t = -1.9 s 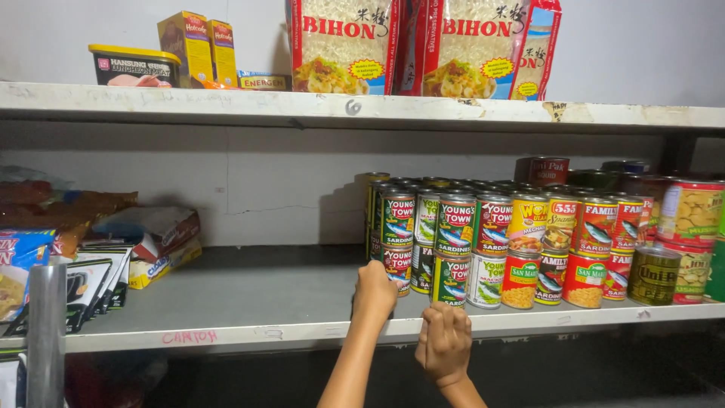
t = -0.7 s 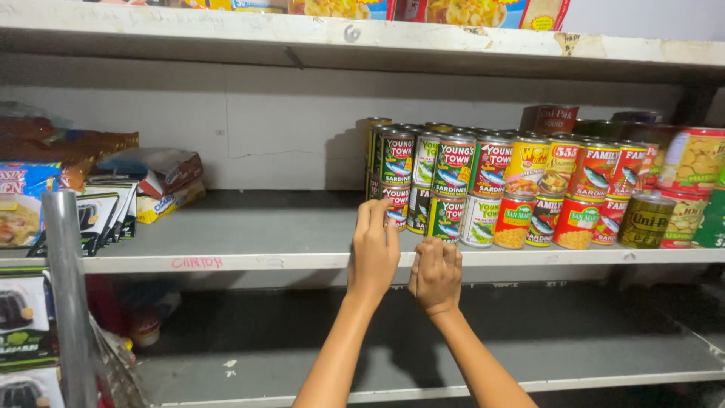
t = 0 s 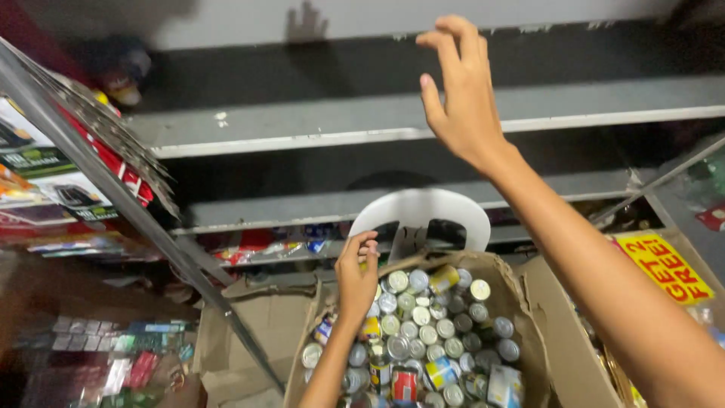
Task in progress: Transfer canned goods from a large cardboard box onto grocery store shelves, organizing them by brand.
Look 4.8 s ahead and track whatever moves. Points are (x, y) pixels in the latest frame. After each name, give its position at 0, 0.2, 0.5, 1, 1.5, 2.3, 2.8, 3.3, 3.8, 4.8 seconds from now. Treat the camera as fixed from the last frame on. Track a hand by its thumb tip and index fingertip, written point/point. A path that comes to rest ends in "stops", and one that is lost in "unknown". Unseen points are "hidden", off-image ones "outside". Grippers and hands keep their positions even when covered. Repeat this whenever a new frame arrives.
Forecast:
white Young's Town mackerel can: hidden hidden hidden (406, 288) (405, 306) (412, 386) (414, 382) (411, 385) (399, 373) (403, 276)
white Young's Town mackerel can: hidden hidden hidden hidden (415, 270) (417, 273) (429, 310) (411, 323) (394, 322) (410, 216)
left hand: (370, 246)/(373, 233) (379, 277)/(380, 263) (373, 317)/(374, 307) (383, 358)/(382, 351) (388, 371)/(375, 354) (413, 378)/(408, 359) (421, 377)/(404, 354) (411, 374)/(400, 346) (405, 362)/(391, 335) (418, 258)/(393, 215)
right hand: (426, 79)/(425, 43) (432, 209)/(426, 195) (437, 299)/(432, 292) (397, 286)/(408, 262) (412, 303)/(413, 288) (412, 284)/(420, 259) (439, 286)/(422, 298) (414, 315)/(403, 308) (393, 314)/(384, 302) (410, 226)/(396, 189)

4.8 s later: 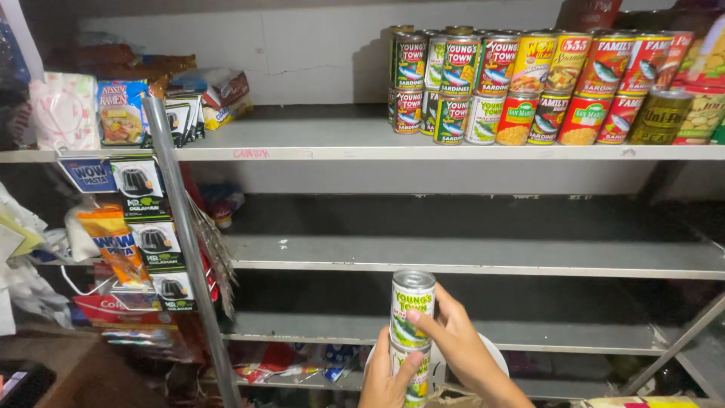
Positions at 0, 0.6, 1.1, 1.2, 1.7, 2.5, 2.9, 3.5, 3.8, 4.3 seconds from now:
white Young's Town mackerel can: (410, 369) (414, 193) (421, 135) (422, 139) (419, 154) (420, 147) (423, 147) (416, 146) stops
white Young's Town mackerel can: (412, 309) (404, 131) (413, 81) (417, 85) (419, 102) (421, 100) (425, 99) (416, 100) (414, 100) (417, 93)
left hand: (420, 350)/(407, 318) (418, 167)/(406, 154) (426, 108)/(410, 99) (428, 112)/(411, 101) (426, 132)/(410, 124) (431, 156)/(408, 145) (434, 164)/(410, 149) (430, 160)/(400, 152) (429, 160)/(400, 152) (446, 161)/(455, 139)
right hand: (410, 315)/(405, 291) (452, 174)/(466, 146) (461, 199)/(467, 169) (461, 199)/(466, 172) stops

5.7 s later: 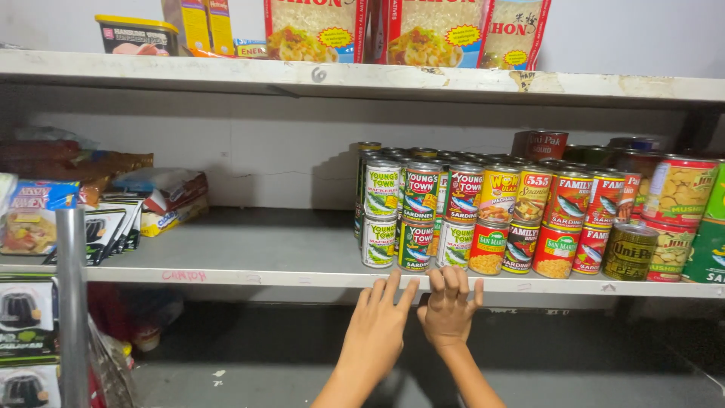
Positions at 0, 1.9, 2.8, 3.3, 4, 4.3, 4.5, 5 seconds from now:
left hand: (394, 321)/(413, 282) outside outside outside outside outside outside outside
right hand: (430, 293)/(432, 272) outside outside outside outside outside outside outside

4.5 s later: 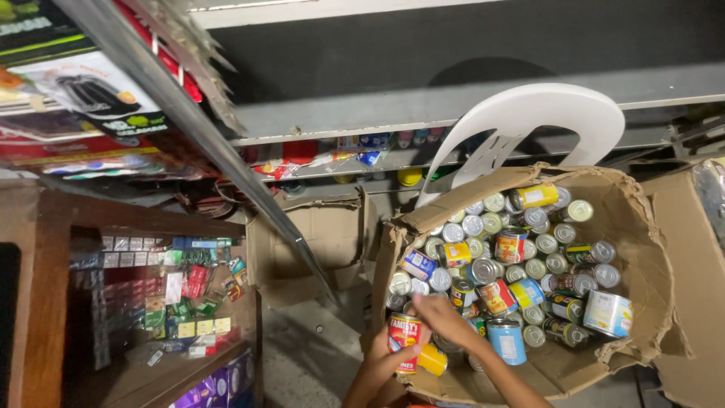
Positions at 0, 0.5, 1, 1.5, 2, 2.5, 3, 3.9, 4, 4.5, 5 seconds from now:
red Family's sardines can: (404, 343) (393, 364) (413, 347) (445, 342) (472, 332) (523, 254) (692, 143) hidden outside outside outside
red-orange Family's sardines can: (400, 283) (413, 288) (463, 284) (503, 297) (540, 300) (713, 230) hidden hidden hidden hidden hidden
left hand: (417, 350)/(408, 319) (402, 355)/(402, 339) (415, 340)/(421, 329) (455, 326)/(462, 295) (487, 320)/(493, 299) (537, 246)/(535, 214) outside unknown
right hand: (416, 309)/(415, 315) (412, 299)/(412, 267) (496, 264)/(466, 258) (513, 285)/(506, 259) (540, 281)/(517, 257) (679, 191)/(616, 154) unknown

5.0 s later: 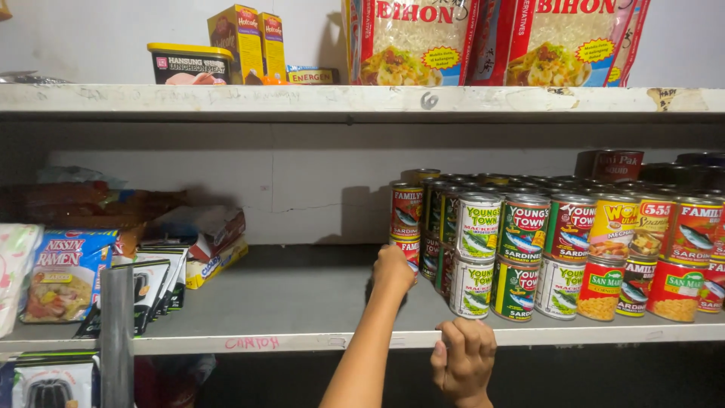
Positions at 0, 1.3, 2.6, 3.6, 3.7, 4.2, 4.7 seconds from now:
red Family's sardines can: (404, 256) (402, 231) stops
red-orange Family's sardines can: (406, 211) (404, 190) stops
left hand: (414, 275)/(395, 255) (389, 260)/(378, 249) (369, 392)/(373, 331) outside outside outside outside
right hand: (438, 339)/(441, 325) (434, 348)/(436, 334) (433, 378)/(435, 337) outside outside outside outside

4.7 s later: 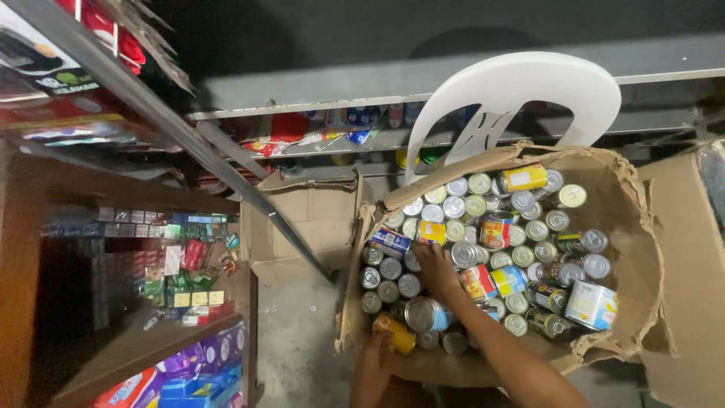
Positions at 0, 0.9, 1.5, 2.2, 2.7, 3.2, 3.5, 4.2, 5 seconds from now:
red Young's Town sardines can: hidden (402, 355) (402, 371) (461, 334) (588, 355) (671, 398) (622, 322) hidden hidden
white Young's Town mackerel can: hidden (411, 282) (436, 277) (520, 265) (690, 285) outside outside hidden hidden
left hand: (388, 349)/(390, 334) (420, 353)/(403, 331) (412, 360)/(400, 331) (474, 330)/(470, 301) (640, 366)/(618, 298) outside (675, 310)/(643, 234) unknown
right hand: (419, 274)/(413, 245) (406, 291)/(406, 263) (438, 284)/(444, 261) (550, 264)/(520, 239) (691, 314)/(698, 221) outside outside unknown

